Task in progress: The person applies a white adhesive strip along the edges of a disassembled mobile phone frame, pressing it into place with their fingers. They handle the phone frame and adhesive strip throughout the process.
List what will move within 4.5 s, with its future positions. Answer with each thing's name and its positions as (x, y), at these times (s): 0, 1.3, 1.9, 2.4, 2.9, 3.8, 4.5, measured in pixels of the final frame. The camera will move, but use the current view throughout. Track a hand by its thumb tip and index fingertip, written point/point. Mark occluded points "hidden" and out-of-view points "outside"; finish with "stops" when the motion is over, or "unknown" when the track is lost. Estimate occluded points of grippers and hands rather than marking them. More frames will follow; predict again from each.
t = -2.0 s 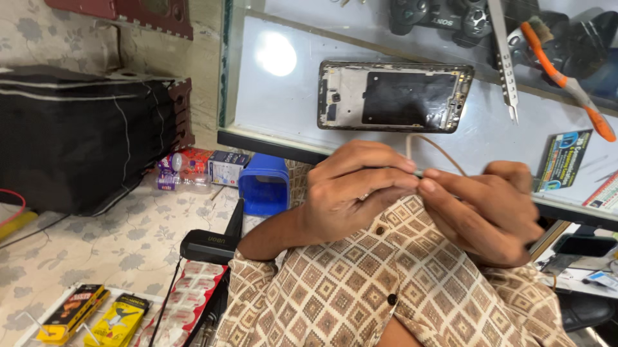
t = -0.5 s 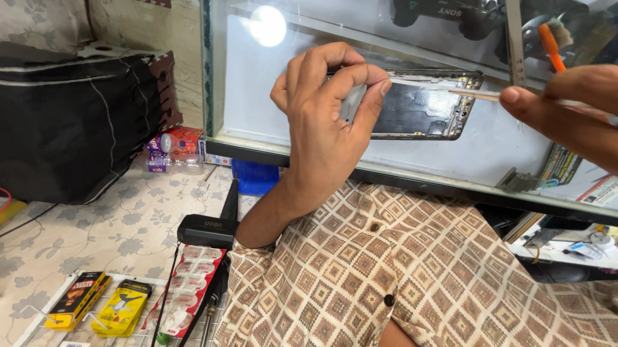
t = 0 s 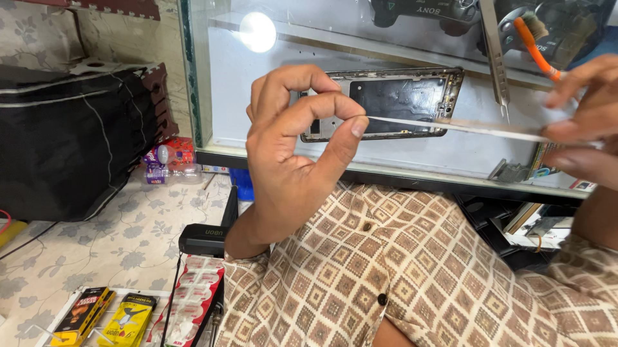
white adhesive strip: (464, 127) (393, 75) (359, 71) (349, 75) stops
left hand: (364, 124)/(352, 119) (346, 89)/(339, 82) (348, 84)/(336, 69) (321, 93)/(317, 73) (328, 96)/(321, 71) (330, 96)/(328, 66) (326, 98)/(334, 71)
right hand: (529, 118)/(541, 108) (443, 98)/(437, 53) (381, 81)/(378, 69) (376, 73)/(370, 68) (371, 74)/(364, 71) (375, 68)/(369, 62) (373, 66)/(367, 63)

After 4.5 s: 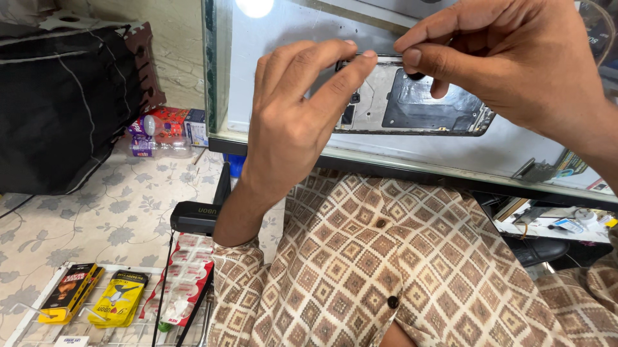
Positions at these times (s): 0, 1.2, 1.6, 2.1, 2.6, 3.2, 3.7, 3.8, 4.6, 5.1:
disassembled phone frame: (411, 97) (419, 99) (420, 97) (426, 98) (425, 100) (429, 99) (436, 97) (438, 97) (435, 98) (432, 97)
white adhesive strip: (388, 59) (395, 62) (402, 62) (411, 62) (412, 65) (427, 66) (440, 62) (443, 62) (446, 62) (462, 59)
left hand: (352, 86)/(370, 56) (361, 74)/(386, 44) (361, 73)/(388, 46) (360, 74)/(385, 51) (361, 80)/(389, 61) (357, 83)/(402, 63) (355, 82)/(401, 61) (356, 83)/(403, 62) (429, 146)/(436, 61) (422, 137)/(459, 61)
right hand: (416, 52)/(409, 48) (416, 79)/(408, 62) (443, 79)/(425, 68) (464, 85)/(432, 69) (467, 79)/(436, 67) (482, 87)/(445, 72) (498, 90)/(464, 65) (491, 94)/(463, 68) (484, 95)/(462, 71) (486, 90)/(470, 61)

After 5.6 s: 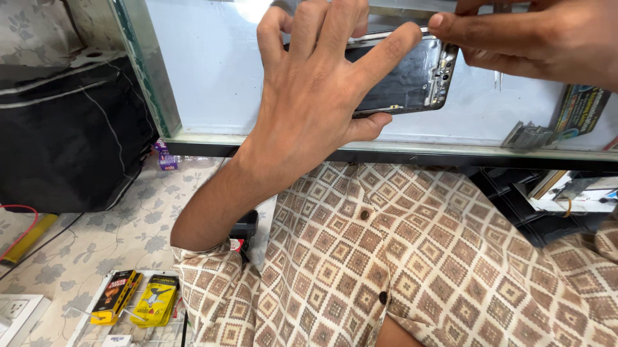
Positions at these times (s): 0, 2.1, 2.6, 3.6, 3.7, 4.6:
disassembled phone frame: (379, 85) (387, 95) (385, 96) (382, 81) (383, 81) (367, 74)
white adhesive strip: (425, 32) (428, 34) (421, 41) (601, 23) (590, 23) hidden
left hand: (390, 119)/(412, 39) (374, 106)/(456, 24) (370, 122)/(454, 37) (383, 126)/(426, 47) (383, 127)/(425, 47) (343, 136)/(307, 57)
right hand: (470, 63)/(432, 36) (454, 43)/(466, 27) (460, 55)/(485, 51) (599, 66)/(591, 73) (603, 66)/(593, 74) unknown

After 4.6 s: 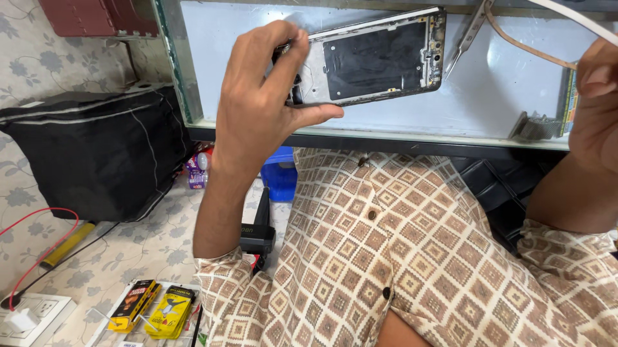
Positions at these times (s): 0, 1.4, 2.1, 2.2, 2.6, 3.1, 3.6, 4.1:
disassembled phone frame: (361, 62) (344, 66) stops
white adhesive strip: hidden (458, 108) (439, 59) (441, 84) (444, 129) (444, 153) (458, 166) (368, 137)
left hand: (340, 117)/(304, 41) (448, 151)/(458, 86) (421, 99)/(410, 91) (413, 94)/(407, 84) (364, 127)/(366, 121) (370, 132)/(376, 146) (372, 139)/(377, 148) (330, 137)/(322, 132)

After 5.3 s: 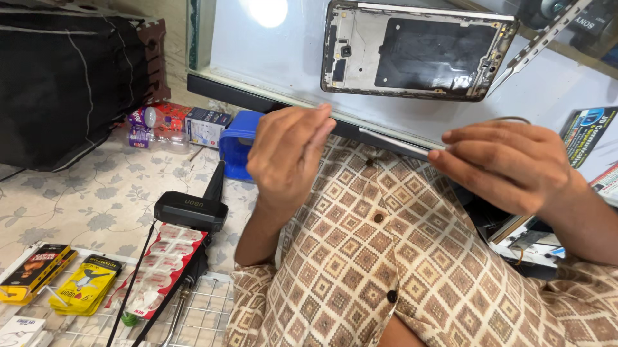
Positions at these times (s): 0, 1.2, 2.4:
white adhesive strip: (401, 144) (400, 100) (413, 197)
left hand: (341, 118)/(332, 101) (329, 107)/(320, 99) (363, 101)/(357, 97)
right hand: (436, 158)/(434, 156) (434, 133)/(436, 122) (438, 209)/(437, 197)

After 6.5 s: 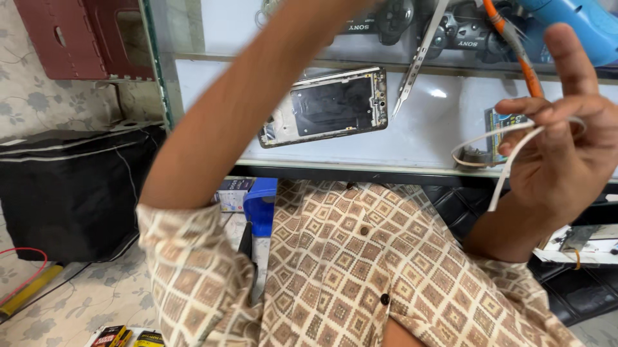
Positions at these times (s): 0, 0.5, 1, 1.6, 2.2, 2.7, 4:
disassembled phone frame: (323, 107) (323, 107) (334, 110) (293, 105) (355, 316) (324, 111) (361, 88)
white adhesive strip: (517, 135) (465, 136) (539, 143) (452, 169) (407, 158) (442, 138) (482, 125)
white paper packet with yellow print: hidden (476, 70) (530, 98) (388, 89) (311, 83) (248, 59) (325, 84)
right hand: (546, 118)/(532, 113) (502, 102)/(494, 102) (572, 117)/(561, 129) (461, 142)/(452, 137) (408, 142)/(403, 136) (445, 134)/(441, 128) (509, 103)/(504, 104)

